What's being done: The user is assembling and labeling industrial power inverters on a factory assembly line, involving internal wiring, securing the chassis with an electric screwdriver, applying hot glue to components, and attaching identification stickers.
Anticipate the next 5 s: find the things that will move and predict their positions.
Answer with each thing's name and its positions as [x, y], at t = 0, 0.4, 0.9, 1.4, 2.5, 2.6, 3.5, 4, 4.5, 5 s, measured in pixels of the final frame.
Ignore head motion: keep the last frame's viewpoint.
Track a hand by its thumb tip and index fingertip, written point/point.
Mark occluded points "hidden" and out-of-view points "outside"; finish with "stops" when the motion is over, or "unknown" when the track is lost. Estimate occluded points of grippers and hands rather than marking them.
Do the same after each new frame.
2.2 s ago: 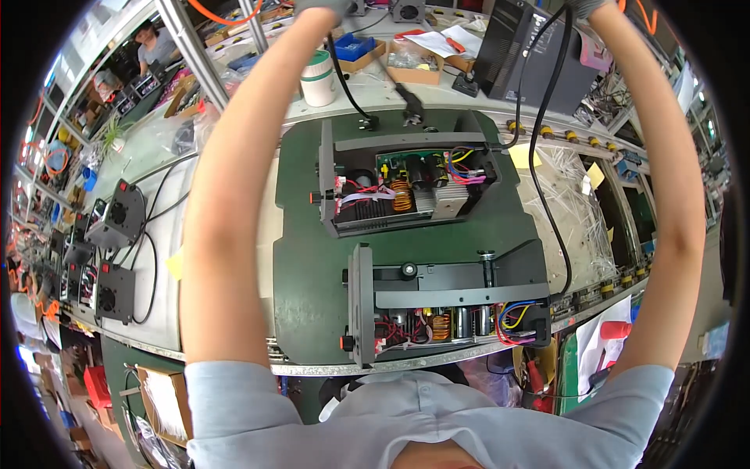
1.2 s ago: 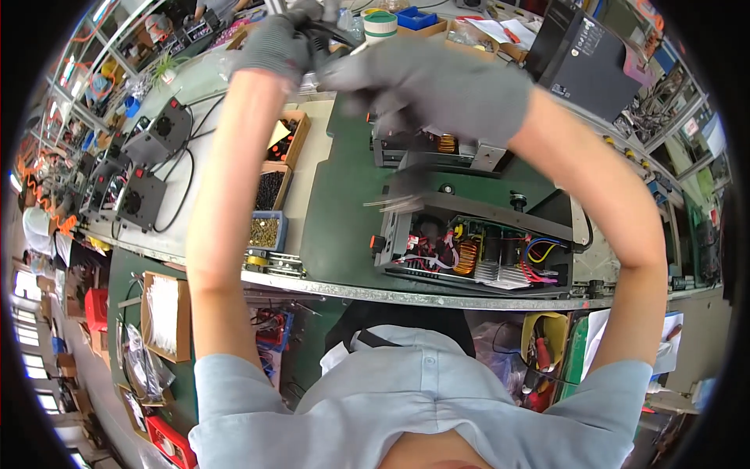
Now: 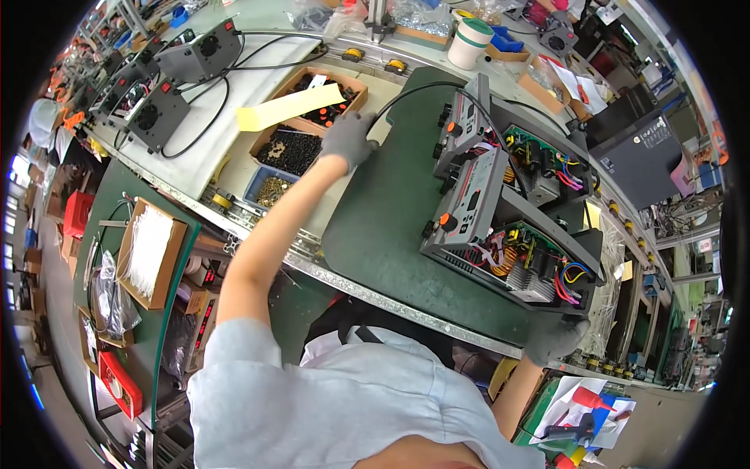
green pallet board: [451, 211] [451, 211] [460, 201] [550, 246] [643, 299] stops
black power cord: [451, 86] [452, 83] [427, 99] hidden hidden hidden hidden hidden hidden hidden
yellow-backed sticker strip: [289, 107] [289, 107] [289, 107] [286, 89] [258, 137] [264, 132] hidden hidden [265, 124] [265, 124]
white pallet board: [211, 111] [211, 111] [211, 111] [211, 111] [216, 110] [216, 111] [237, 125] [239, 116] [226, 114] [278, 141]
black power cord: [293, 61] [293, 61] [293, 61] [293, 61] [293, 61] [293, 61] [293, 61] [350, 69] [281, 53] [390, 80]
left hand: [369, 122]/[362, 111] [405, 139]/[404, 151] [266, 164]/[265, 151] [243, 115]/[249, 101] [239, 179]/[237, 181] [234, 180]/[234, 177] [237, 159]/[228, 156] [234, 150]/[225, 146] [220, 148]/[209, 143] [294, 171]/[265, 158]
right hand: [580, 314]/[580, 306] [557, 325]/[549, 305] [329, 212]/[343, 206] [456, 266]/[451, 262] [494, 277]/[499, 282] [492, 279]/[497, 283] [359, 176]/[357, 178] [347, 78]/[349, 84] [273, 33]/[273, 39] [383, 56]/[378, 55]

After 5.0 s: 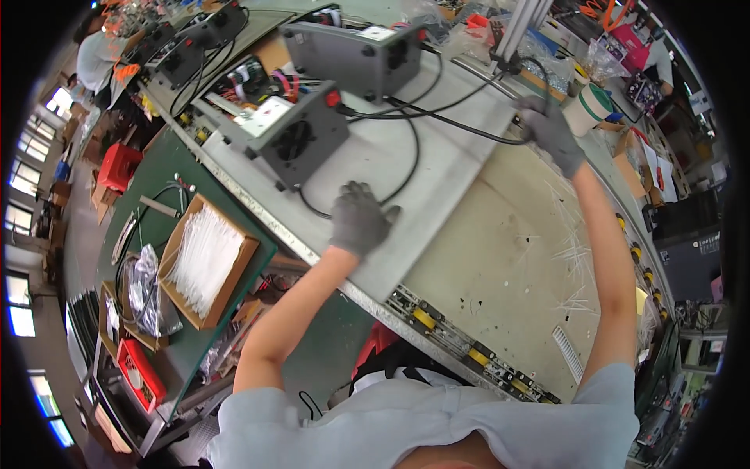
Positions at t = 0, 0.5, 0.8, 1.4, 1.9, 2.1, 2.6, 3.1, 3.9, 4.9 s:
white pallet board: [375, 164] [492, 258] [524, 273] stops
open gray inverter chassis: [275, 123] [275, 123] [473, 260] [513, 355] [524, 347] [524, 347] [524, 347] [524, 347] [506, 325] [525, 340]
open gray inverter chassis: [352, 56] [352, 56] [352, 56] [352, 56] [352, 56] [557, 185] [581, 218] [579, 240] stops
black power cord: [416, 158] [416, 158] [416, 158] [610, 314] [625, 356] [625, 356] [625, 356] [614, 373] [625, 358] [612, 362]
black power cord: [521, 141] [628, 258] [644, 283] [626, 313] [629, 320] [626, 320] [631, 306] [617, 346] stops
left hand: [393, 210]/[360, 184] [506, 382]/[508, 360] [486, 344]/[529, 311] [498, 413]/[530, 388] [572, 320]/[595, 290] [581, 219]/[603, 197] [574, 269]/[617, 244] [575, 322]/[596, 308] [527, 294]/[522, 284] [524, 235]/[525, 195]
right hand: [523, 114]/[514, 106] [639, 248]/[638, 253] [628, 274]/[632, 261] [591, 344]/[596, 340] [587, 275]/[597, 256] [581, 267]/[586, 262] [608, 238]/[607, 242] [566, 321]/[562, 315] [608, 316]/[605, 309] unknown

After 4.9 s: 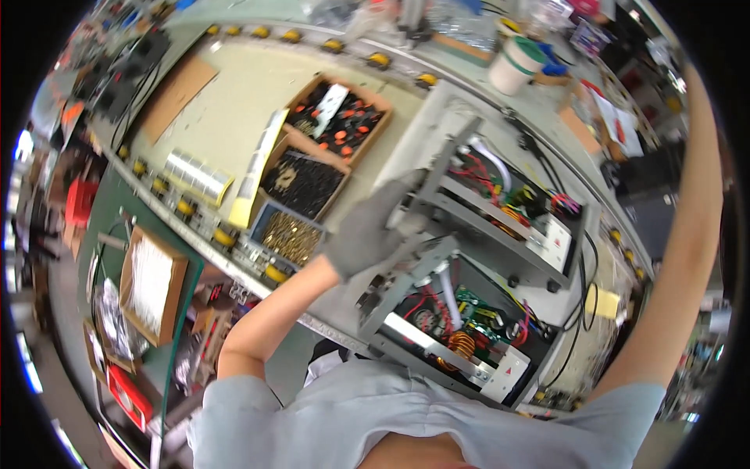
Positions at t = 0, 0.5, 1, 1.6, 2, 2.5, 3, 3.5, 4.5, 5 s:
open gray inverter chassis: [457, 322] [457, 322] [457, 322] [459, 329] [460, 343] stops
red power screwdriver: hidden hidden hidden [576, 266] [566, 283] stops
blue hot glue gun: hidden hidden hidden hidden outside [554, 464] [600, 459] [560, 414] [574, 396] [666, 305]
left hand: [415, 219]/[412, 174] [345, 203]/[348, 190] [347, 205]/[347, 198] [381, 296]/[403, 252] [394, 276]/[392, 240] [490, 362]/[506, 345] [456, 332]/[460, 328] [450, 320]/[456, 318] [460, 313]/[469, 301] [507, 166]/[514, 160]

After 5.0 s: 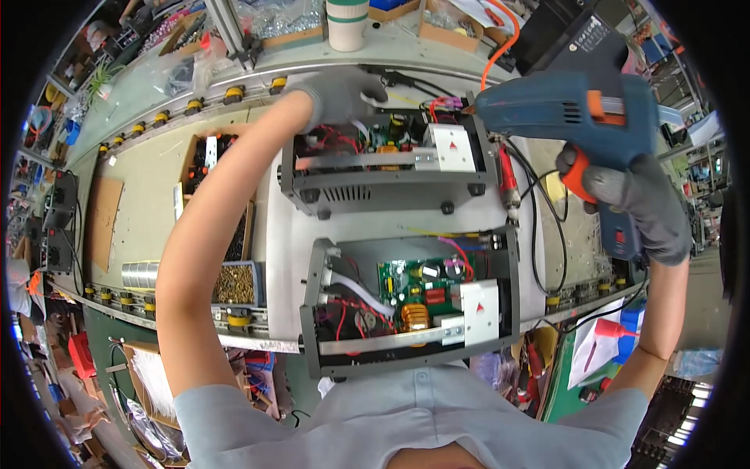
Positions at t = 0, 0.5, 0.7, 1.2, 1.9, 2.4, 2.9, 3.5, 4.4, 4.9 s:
red power screwdriver: [509, 182] [509, 182] [509, 182] [509, 182] [509, 182] [509, 182] [509, 182] [509, 182] [538, 173] [645, 271]
blue hot glue gun: [580, 117] [522, 76] [514, 76] [461, 91] [448, 81] [699, 331] [614, 367] hidden hidden hidden
left hand: [368, 108]/[376, 98] [378, 121]/[378, 119] [379, 128]/[379, 129] [377, 135]/[379, 137] [382, 134]/[378, 135] [380, 130]/[383, 127] [359, 103]/[363, 93] [258, 180]/[256, 168] [246, 278]/[237, 267] [249, 271]/[246, 262]
right hand: [589, 176]/[575, 150] [530, 120]/[522, 111] [520, 123]/[515, 114] [485, 142]/[485, 122] [471, 127]/[492, 115] [689, 330]/[691, 320] [611, 361]/[611, 364] [669, 295]/[676, 290] [545, 170]/[538, 168] [674, 232]/[657, 182]

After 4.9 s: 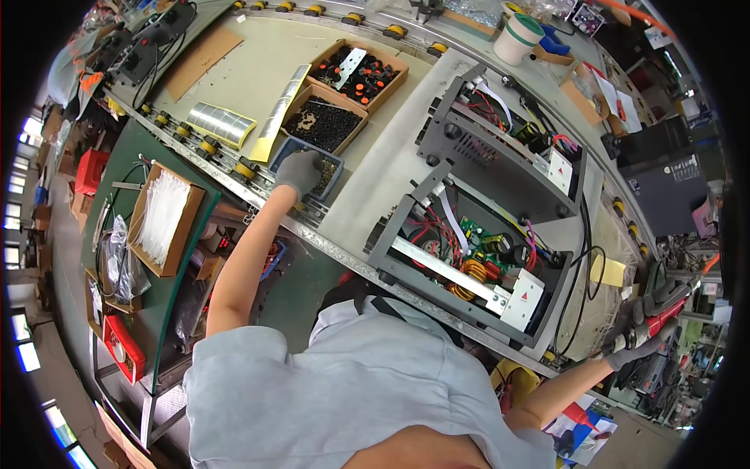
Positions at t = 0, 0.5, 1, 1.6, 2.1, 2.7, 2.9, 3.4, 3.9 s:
red power screwdriver: [654, 322] [668, 341] [698, 325] [710, 310] [694, 317] [675, 315] [673, 306] [659, 302] [646, 287]
left hand: [315, 175]/[317, 167] [294, 142]/[296, 147] [509, 174]/[514, 190] [565, 210]/[547, 236] [562, 208]/[536, 217] [510, 214]/[512, 209] [518, 222]/[513, 227] [506, 223]/[511, 219] [509, 238]/[522, 240]
right hand: [677, 322]/[679, 281] [683, 342]/[688, 299] [689, 346]/[705, 293] [678, 343]/[696, 293] [667, 343]/[683, 302] [653, 341]/[665, 300] [651, 325]/[660, 289] [634, 300]/[640, 267] [615, 259]/[624, 233]

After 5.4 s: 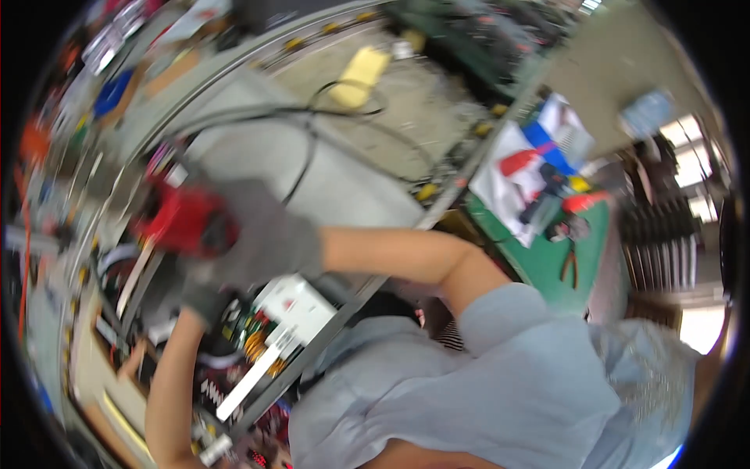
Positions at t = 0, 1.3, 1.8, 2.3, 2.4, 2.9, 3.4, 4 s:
open gray inverter chassis: [152, 252] [152, 252] [152, 252] [152, 252] [152, 252] [161, 222] [189, 242] [189, 242]
red power screwdriver: [187, 219] [385, 87] [347, 98] [359, 115] [347, 122] [404, 112] [325, 47] [263, 46]
left hand: [237, 262]/[236, 236] [190, 219]/[219, 220] [193, 214]/[223, 220] [193, 216]/[223, 209] [191, 222]/[223, 210] [177, 249]/[170, 242] [153, 190]/[153, 177] [190, 141]/[194, 136]
right hand: [194, 271]/[182, 208] [344, 61]/[329, 3] [304, 97]/[289, 18] [318, 111]/[297, 45] [295, 115]/[308, 47] [405, 103]/[383, 31] [319, 22]/outside [224, 47]/[243, 10]

